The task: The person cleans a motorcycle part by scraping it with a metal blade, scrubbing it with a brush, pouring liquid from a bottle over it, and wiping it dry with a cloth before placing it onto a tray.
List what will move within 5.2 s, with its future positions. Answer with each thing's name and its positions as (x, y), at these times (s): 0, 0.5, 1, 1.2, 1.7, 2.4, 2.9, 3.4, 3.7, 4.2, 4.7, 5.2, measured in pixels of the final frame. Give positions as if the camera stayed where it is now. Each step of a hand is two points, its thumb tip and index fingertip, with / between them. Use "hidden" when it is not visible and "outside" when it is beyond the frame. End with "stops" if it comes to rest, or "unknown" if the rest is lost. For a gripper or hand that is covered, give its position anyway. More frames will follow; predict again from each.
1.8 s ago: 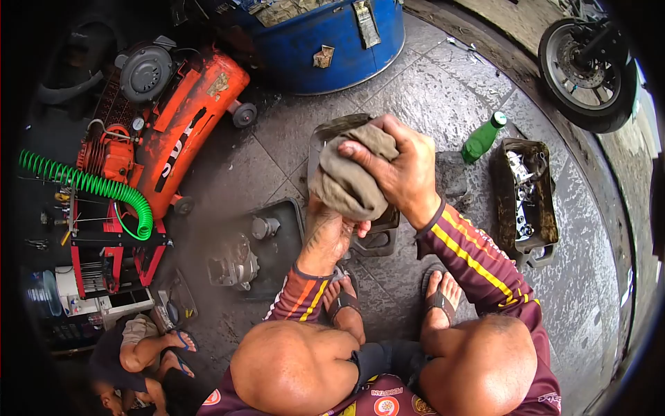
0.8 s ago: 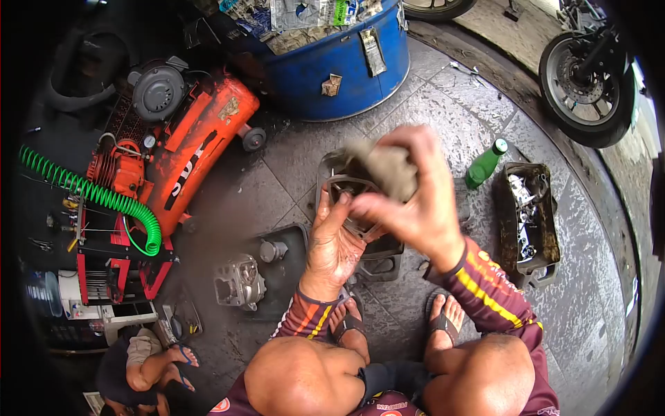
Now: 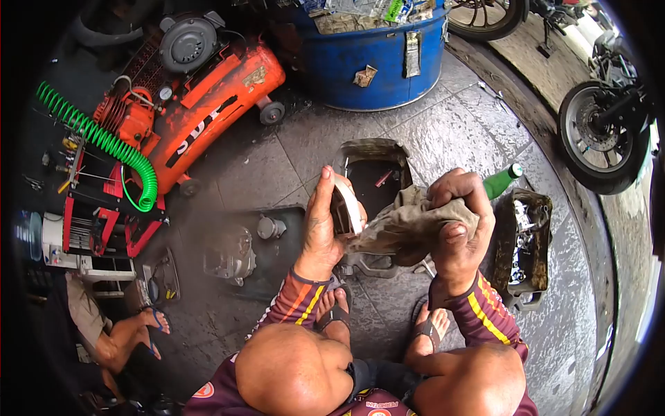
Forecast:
silver metal engine cover: (347, 208) (364, 226) (378, 243) (384, 248) hidden hidden hidden (378, 245) (378, 205) (394, 239) (375, 234) (356, 229)
dirty grey-brown cloth: (414, 226) (375, 223) (373, 245) (389, 212) (360, 267) (365, 261) (362, 265) (374, 217) (403, 212) (402, 193) (396, 197) (394, 178)
left hand: (318, 166)/(346, 191) (369, 182)/(381, 201) (398, 231)/(393, 203) (380, 202)/(398, 222) (394, 234)/(388, 207) (398, 237)/(389, 211) (389, 229)/(390, 218) (391, 219)/(393, 197) (374, 166)/(380, 176) (423, 206)/(424, 180) (395, 217)/(403, 219) (370, 196)/(370, 230)
right hand: (414, 225)/(432, 212) (347, 213)/(378, 204) (350, 239)/(361, 236) (368, 207)/(382, 203) (345, 265)/(351, 255) (352, 254)/(356, 244) (350, 261)/(356, 250) (362, 218)/(371, 204) (382, 204)/(397, 203) (387, 185)/(404, 183) (362, 242)/(374, 238) (376, 166)/(396, 167)

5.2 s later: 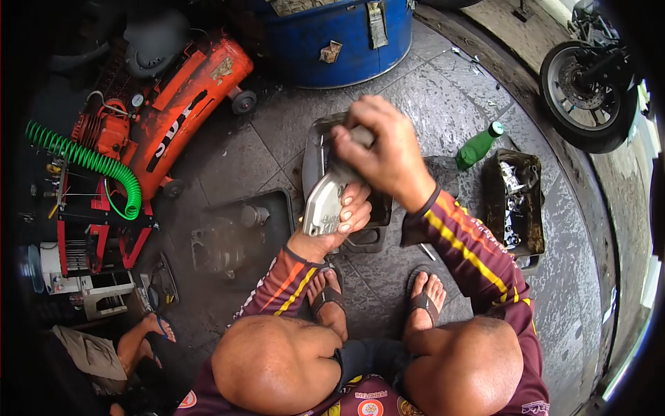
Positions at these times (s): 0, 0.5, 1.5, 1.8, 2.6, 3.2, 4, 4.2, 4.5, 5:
silver metal engine cover: (325, 203) hidden hidden (398, 211) (348, 184) (330, 174) (304, 159) (280, 160) (281, 167) (286, 172)
dirty grey-brown cloth: (355, 144) (333, 189) (337, 222) (444, 210) (393, 152) (328, 186) (327, 169) (332, 185) (303, 174) (321, 221)
left hand: (337, 166)/(340, 201) (298, 147)/(341, 127) (333, 158)/(382, 145) (331, 166)/(375, 145) (329, 177)/(350, 163) (321, 181)/(344, 158) (270, 162)/(292, 136) (239, 163)/(264, 131) (248, 175)/(276, 143) (237, 186)/(280, 151)
right hand: (335, 134)/(357, 131) (304, 193)/(293, 155) (324, 216)/(343, 177) (486, 173)/(421, 157) (413, 136)/(410, 112) (320, 164)/(329, 152) (323, 206)/(305, 176) (348, 168)/(341, 148) (316, 215)/(298, 175) (352, 222)/(323, 201)

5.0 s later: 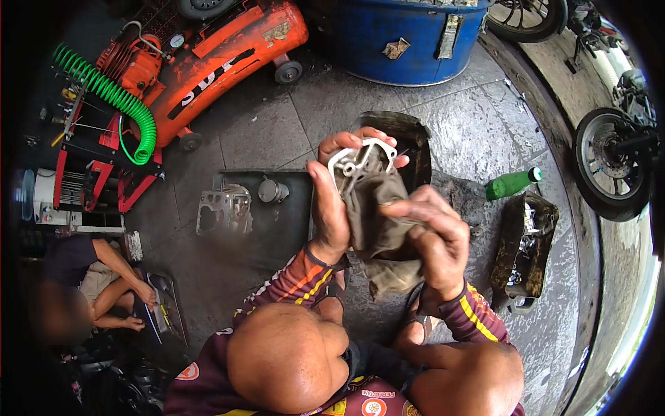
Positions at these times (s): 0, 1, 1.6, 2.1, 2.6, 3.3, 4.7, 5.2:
silver metal engine cover: (361, 166) (356, 176) (356, 169) (354, 171) (379, 153) (383, 220) (333, 170) (336, 159)
dirty grey-brown cloth: (382, 227) (391, 207) (408, 215) (371, 200) (406, 173) (389, 181) (396, 184) (353, 201)
left hand: (299, 166)/(356, 140) (297, 167)/(359, 135) (284, 150)/(353, 118) (303, 183)/(367, 140) (325, 153)/(391, 130) (347, 165)/(384, 148) (234, 166)/(322, 123) (250, 171)/(323, 127)
right hand: (412, 235)/(391, 208) (405, 200)/(387, 156) (437, 203)/(418, 179) (362, 231)/(361, 195) (348, 225)/(334, 182) (393, 163)/(409, 136) (397, 186)/(393, 166) (359, 230)/(346, 196)

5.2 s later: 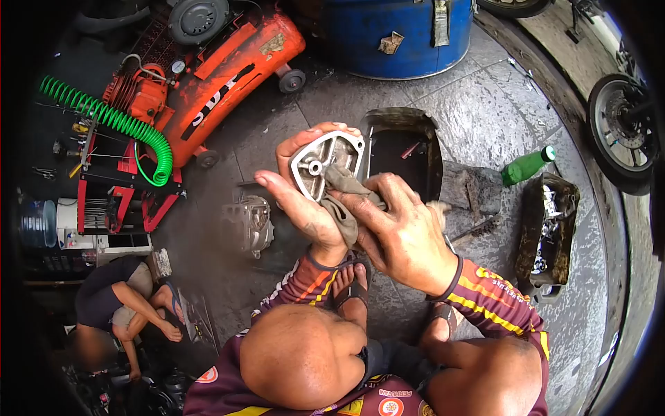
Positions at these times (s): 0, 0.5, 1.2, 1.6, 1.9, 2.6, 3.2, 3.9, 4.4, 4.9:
silver metal engine cover: (326, 164) (343, 170) (383, 210) (371, 187) (368, 199) (384, 219) (381, 214) (349, 166) (353, 171) (370, 180)
dirty grey-brown cloth: (350, 203) (352, 208) (385, 153) (420, 183) (426, 203) (420, 200) (421, 204) (379, 206) (367, 219) (371, 230)
left hand: (246, 185)/(310, 135) (263, 212)/(333, 145) (322, 171)/(372, 136) (335, 139)/(382, 146) (346, 149)/(381, 163) (376, 168)/(400, 182) (373, 167)/(398, 181) (295, 149)/(339, 129) (301, 148)/(345, 129) (342, 149)/(389, 148)
right hand: (360, 230)/(342, 199) (364, 233)/(339, 196) (382, 129)/(398, 130) (397, 178)/(410, 146) (401, 193)/(405, 170) (400, 183)/(425, 180) (401, 187)/(422, 179) (367, 217)/(360, 180) (366, 238)/(340, 203) (370, 238)/(360, 220)

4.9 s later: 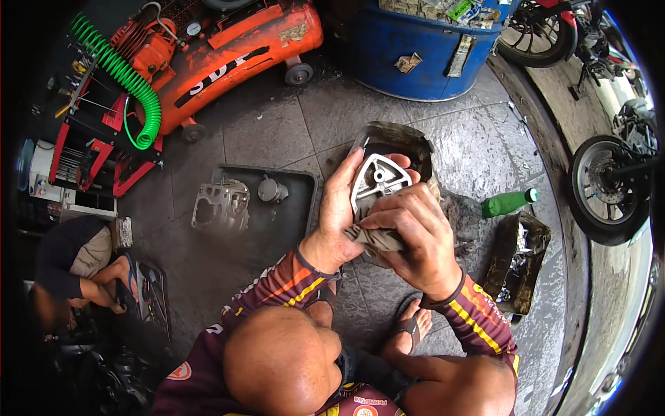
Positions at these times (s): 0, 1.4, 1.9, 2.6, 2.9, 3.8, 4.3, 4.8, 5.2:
silver metal engine cover: (379, 187) (386, 219) (385, 205) (470, 191) (459, 163) (419, 195) (420, 155) (415, 168) (424, 175)
dirty grey-brown cloth: (378, 235) (399, 186) (425, 165) (487, 213) (454, 198) (420, 222) (430, 190) (422, 198) (508, 160)
left hand: (358, 152)/(405, 161) (380, 177)/(402, 168) (362, 167)/(399, 172) (441, 251)/(449, 233) (403, 188)/(414, 174) (418, 199)/(430, 170) (399, 161)/(411, 134) (412, 192)/(417, 165) (431, 179)/(434, 162)
right hand: (374, 243)/(372, 224) (401, 194)/(412, 177) (426, 158)/(442, 151) (511, 178)/(511, 157) (469, 194)/(504, 173) (456, 177)/(457, 155) (406, 203)/(453, 150) (414, 178)/(448, 141) (537, 139)/(531, 126)

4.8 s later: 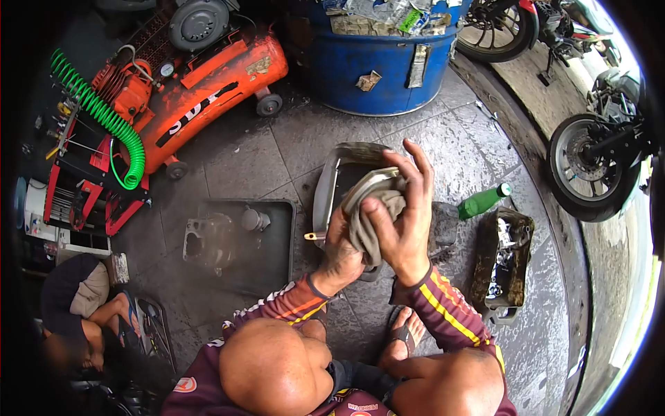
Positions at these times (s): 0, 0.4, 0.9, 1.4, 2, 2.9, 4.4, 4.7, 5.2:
silver metal engine cover: (370, 185) (381, 191) (382, 186) (391, 198) (375, 199) (368, 200) hidden (373, 230) (374, 280)
dirty grey-brown cloth: (374, 213) (455, 164) (447, 159) (426, 146) (402, 200) (455, 184) (417, 226) (429, 240) (405, 245)
left hand: (368, 209)/(373, 182) (387, 193)/(390, 176) (373, 182)/(387, 167) (387, 196)/(397, 177) (372, 190)/(377, 174) (368, 189)/(373, 176) (393, 227)/(414, 210) (373, 203)/(390, 213) (387, 268)/(389, 259)
right hand: (365, 196)/(391, 157) (481, 137)/(477, 125) (467, 142)/(473, 126) (414, 151)/(430, 126) (389, 191)/(408, 190) (465, 174)/(470, 175) (363, 271)/(394, 261) (393, 241)/(414, 245) (394, 225)/(408, 226)

